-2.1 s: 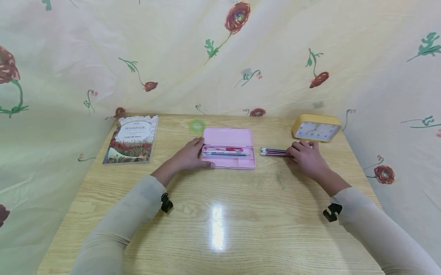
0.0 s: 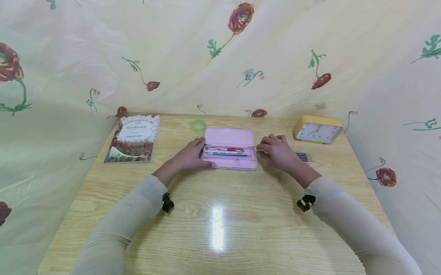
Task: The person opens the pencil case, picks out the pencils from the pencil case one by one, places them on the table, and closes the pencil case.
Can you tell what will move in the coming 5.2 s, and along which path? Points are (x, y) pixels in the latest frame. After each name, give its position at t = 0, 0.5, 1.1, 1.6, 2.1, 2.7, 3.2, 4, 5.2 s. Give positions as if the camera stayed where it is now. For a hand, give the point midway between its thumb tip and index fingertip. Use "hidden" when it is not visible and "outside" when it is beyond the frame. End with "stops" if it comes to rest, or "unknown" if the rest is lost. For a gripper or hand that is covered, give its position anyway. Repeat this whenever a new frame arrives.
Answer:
teal pencil: (229, 154) (229, 154) (229, 154) (229, 154) (228, 152) (230, 150) (250, 148) (281, 153) (288, 152)
right hand: (265, 152) (251, 154) (252, 156) (248, 153) (242, 152) (245, 149) (264, 149) (296, 158) (302, 161)

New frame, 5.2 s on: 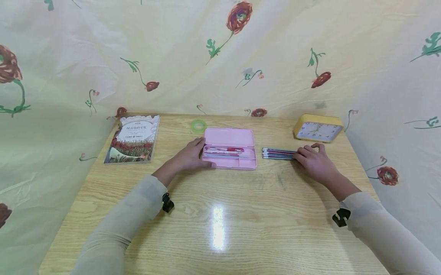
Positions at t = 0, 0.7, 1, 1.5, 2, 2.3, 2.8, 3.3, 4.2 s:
light blue pencil: (228, 157) (228, 157) (228, 157) (228, 157) (228, 157) (228, 156) (228, 154) (227, 154) (238, 151)
right hand: (302, 160) (299, 160) (279, 155) (248, 159) (248, 159) (248, 158) (241, 156) (236, 155) (253, 152)

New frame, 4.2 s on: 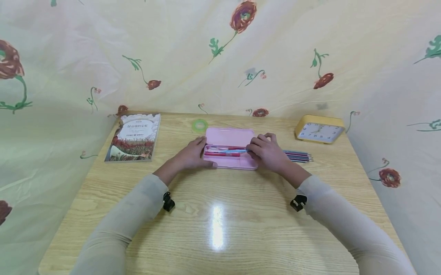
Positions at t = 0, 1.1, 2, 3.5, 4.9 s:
light blue pencil: (239, 151) (290, 160) (291, 162) (280, 163) (280, 163)
right hand: (255, 152) (302, 162) (300, 165) (254, 131) (231, 154)

